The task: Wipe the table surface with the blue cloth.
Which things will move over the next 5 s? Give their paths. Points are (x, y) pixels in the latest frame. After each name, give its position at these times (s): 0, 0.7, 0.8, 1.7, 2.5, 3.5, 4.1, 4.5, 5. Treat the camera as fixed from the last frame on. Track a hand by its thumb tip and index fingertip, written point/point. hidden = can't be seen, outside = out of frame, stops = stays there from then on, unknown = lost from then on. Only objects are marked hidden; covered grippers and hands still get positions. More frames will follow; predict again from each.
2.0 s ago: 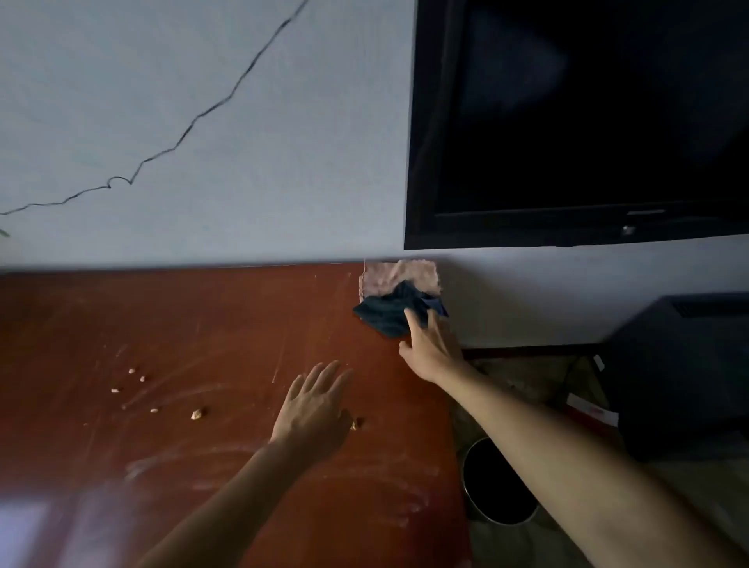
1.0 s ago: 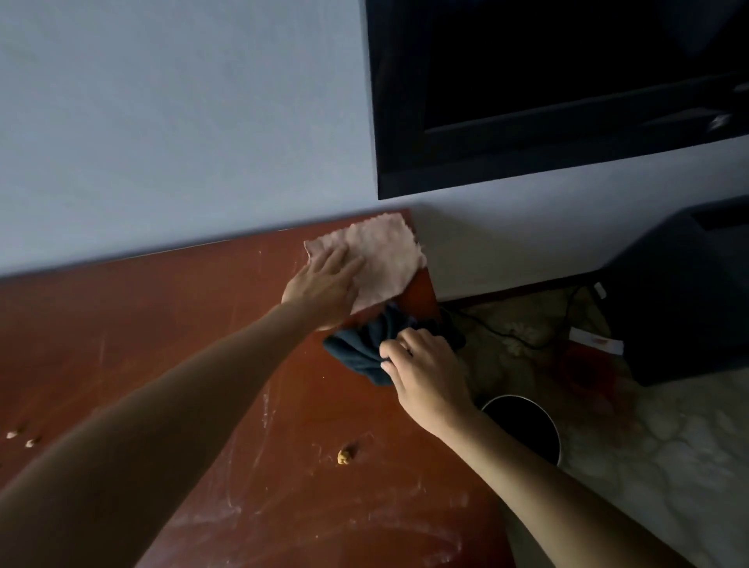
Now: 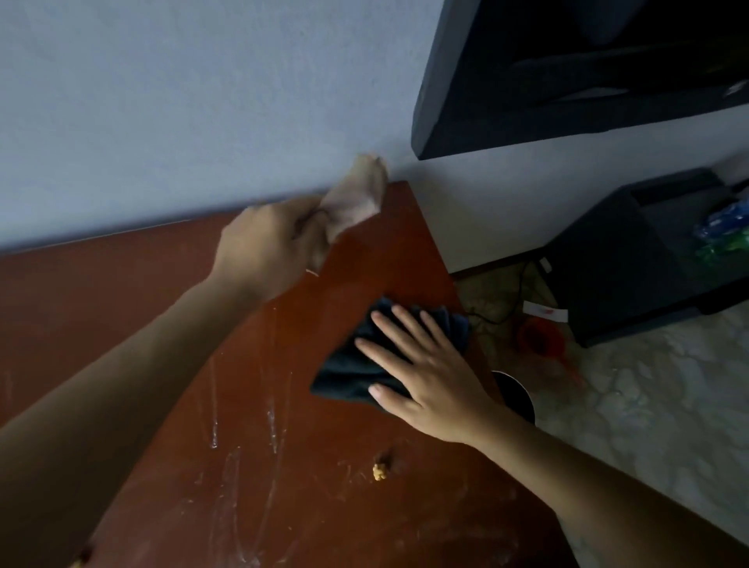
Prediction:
blue cloth: (374, 354) (436, 364) (446, 376) outside outside (456, 511) outside (423, 435) outside
pale pink rag: (351, 201) (408, 251) (412, 271) (379, 278) stops
left hand: (319, 211)/(325, 214) (398, 292)/(381, 243) (397, 327)/(394, 281) outside outside outside outside outside outside
right hand: (375, 381)/(365, 338) (446, 369)/(453, 337) (452, 378)/(468, 362) outside/(508, 545) outside (432, 495)/(431, 471) outside (402, 423)/(405, 405) outside

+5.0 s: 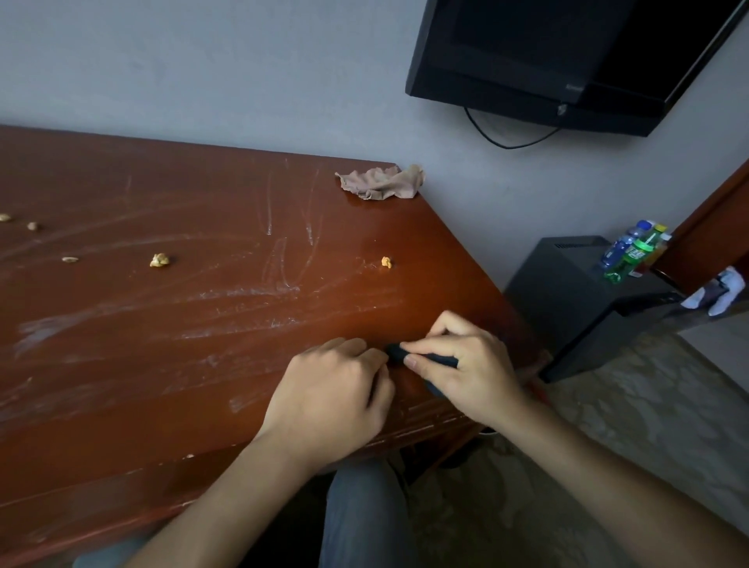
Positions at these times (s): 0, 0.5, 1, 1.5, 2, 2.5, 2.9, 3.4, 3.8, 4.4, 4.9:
blue cloth: (431, 362) (404, 270) (385, 259) (402, 356) (359, 248) (357, 330) (335, 276) (396, 324) (391, 347) (344, 333) (276, 398)
left hand: (389, 366)/(382, 372) (386, 376)/(381, 373) (379, 380)/(377, 385) (375, 378)/(367, 390) (275, 457)/(264, 381) (272, 462)/(259, 383) (270, 464)/(257, 381) (217, 482)/(215, 395) (186, 514)/(171, 424) (202, 488)/(204, 414) (197, 480)/(189, 405)
right hand: (407, 357)/(402, 342) (390, 263)/(391, 259) (369, 254)/(365, 245) (368, 349)/(352, 336) (346, 246)/(344, 238) (335, 329)/(325, 314) (332, 287)/(329, 263) (363, 328)/(392, 289) (377, 345)/(370, 309) (322, 337)/(328, 306) (248, 409)/(248, 375)

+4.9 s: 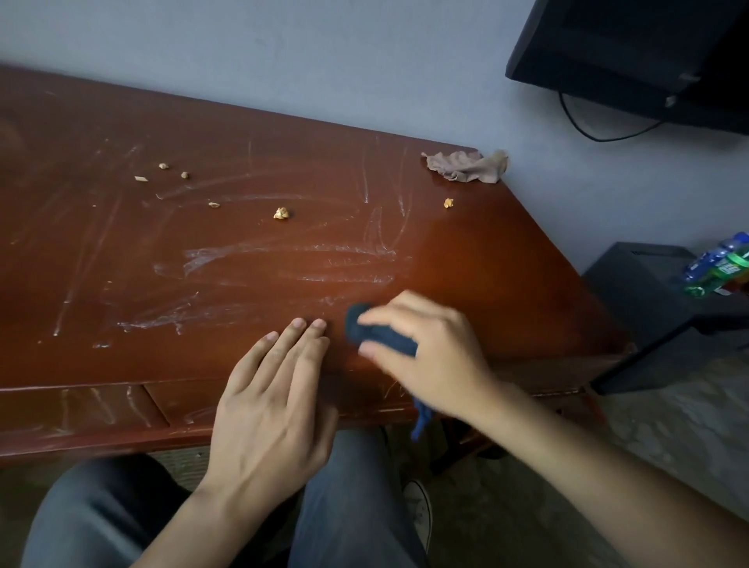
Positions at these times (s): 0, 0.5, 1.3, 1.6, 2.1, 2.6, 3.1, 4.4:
blue cloth: (386, 337) (414, 326) (435, 255) (397, 315) (403, 301) (388, 276) (386, 249) (376, 292)
left hand: (318, 394)/(314, 332) (331, 397)/(334, 339) (373, 363)/(352, 317) (375, 363)/(354, 317) stops
right hand: (363, 342)/(363, 315) (392, 329)/(385, 301) (412, 247)/(411, 232) (374, 322)/(365, 293) (382, 306)/(370, 281) (372, 278)/(363, 254) (369, 244)/(361, 233) (365, 303)/(348, 276)

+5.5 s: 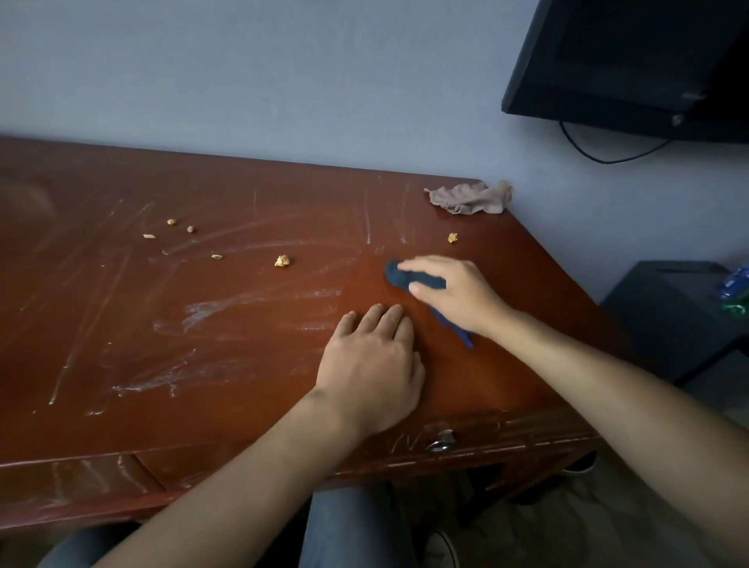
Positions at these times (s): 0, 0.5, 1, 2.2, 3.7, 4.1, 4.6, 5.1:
blue cloth: (420, 281) (414, 234) (408, 257) (391, 248) (388, 223) (378, 176) (375, 226) (360, 181)
left hand: (418, 346)/(407, 308) (444, 330)/(423, 284) (447, 331)/(416, 280) (446, 330)/(417, 282) (438, 284)/(416, 242) (438, 287)/(417, 240) (429, 295)/(411, 267) (425, 291)/(409, 266)
right hand: (413, 287)/(401, 267) (416, 228)/(411, 221) (410, 256)/(400, 242) (383, 250)/(373, 237) (382, 223)/(371, 211) (379, 169)/(377, 171) (372, 228)/(357, 214) (357, 177)/(352, 171)

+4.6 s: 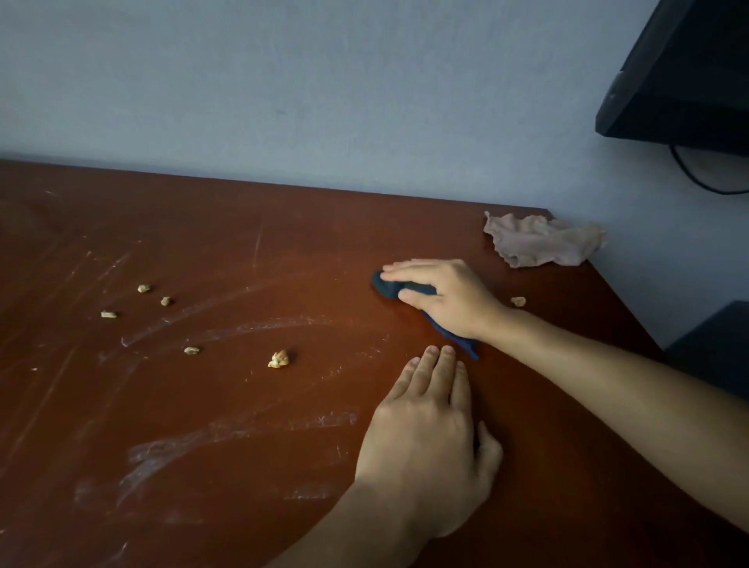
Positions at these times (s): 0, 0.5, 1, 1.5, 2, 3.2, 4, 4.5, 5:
blue cloth: (410, 289) (393, 216) (413, 330) (439, 454) (421, 403) (402, 373) (403, 478) (382, 495) (401, 520)
left hand: (486, 429)/(459, 366) (479, 424)/(455, 364) (459, 489)/(446, 487) outside/(449, 506) outside/(432, 541) outside/(424, 530) outside outside outside
right hand: (405, 293)/(387, 272) (389, 212)/(384, 202) (402, 333)/(384, 311) (426, 451)/(402, 416) (411, 403)/(393, 373) (388, 379)/(375, 352) (389, 486)/(364, 447) (374, 495)/(361, 443) (382, 519)/(376, 461)

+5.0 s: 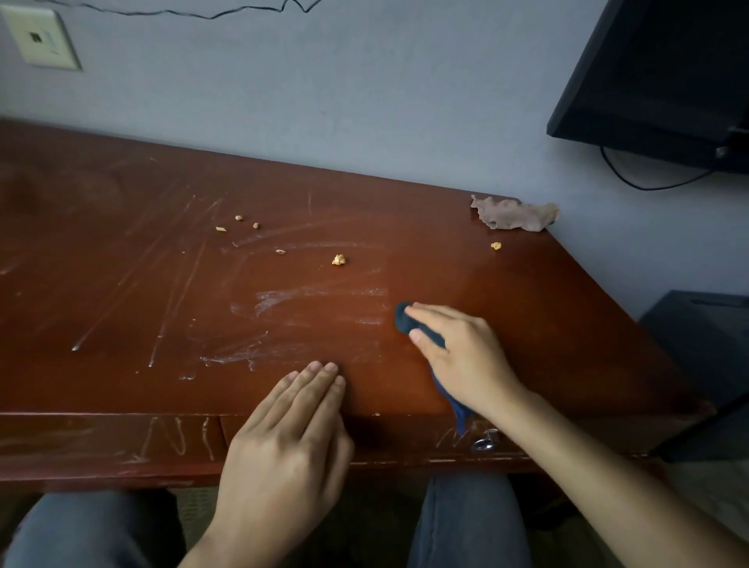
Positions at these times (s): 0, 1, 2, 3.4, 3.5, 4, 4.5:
blue cloth: (426, 334) (367, 380) (414, 274) (385, 360) (376, 356) (306, 372) (303, 371)
left hand: (338, 419)/(339, 380) (353, 450)/(338, 381) (348, 462)/(336, 384) (311, 452)/(316, 395) (307, 457)/(315, 398) (246, 430)/(254, 396) (232, 436)/(243, 408)
right hand: (415, 331)/(410, 303) (358, 377)/(346, 342) (405, 271)/(402, 255) (373, 367)/(350, 331) (365, 364)/(343, 329) (295, 378)/(267, 349) (290, 378)/(261, 350)

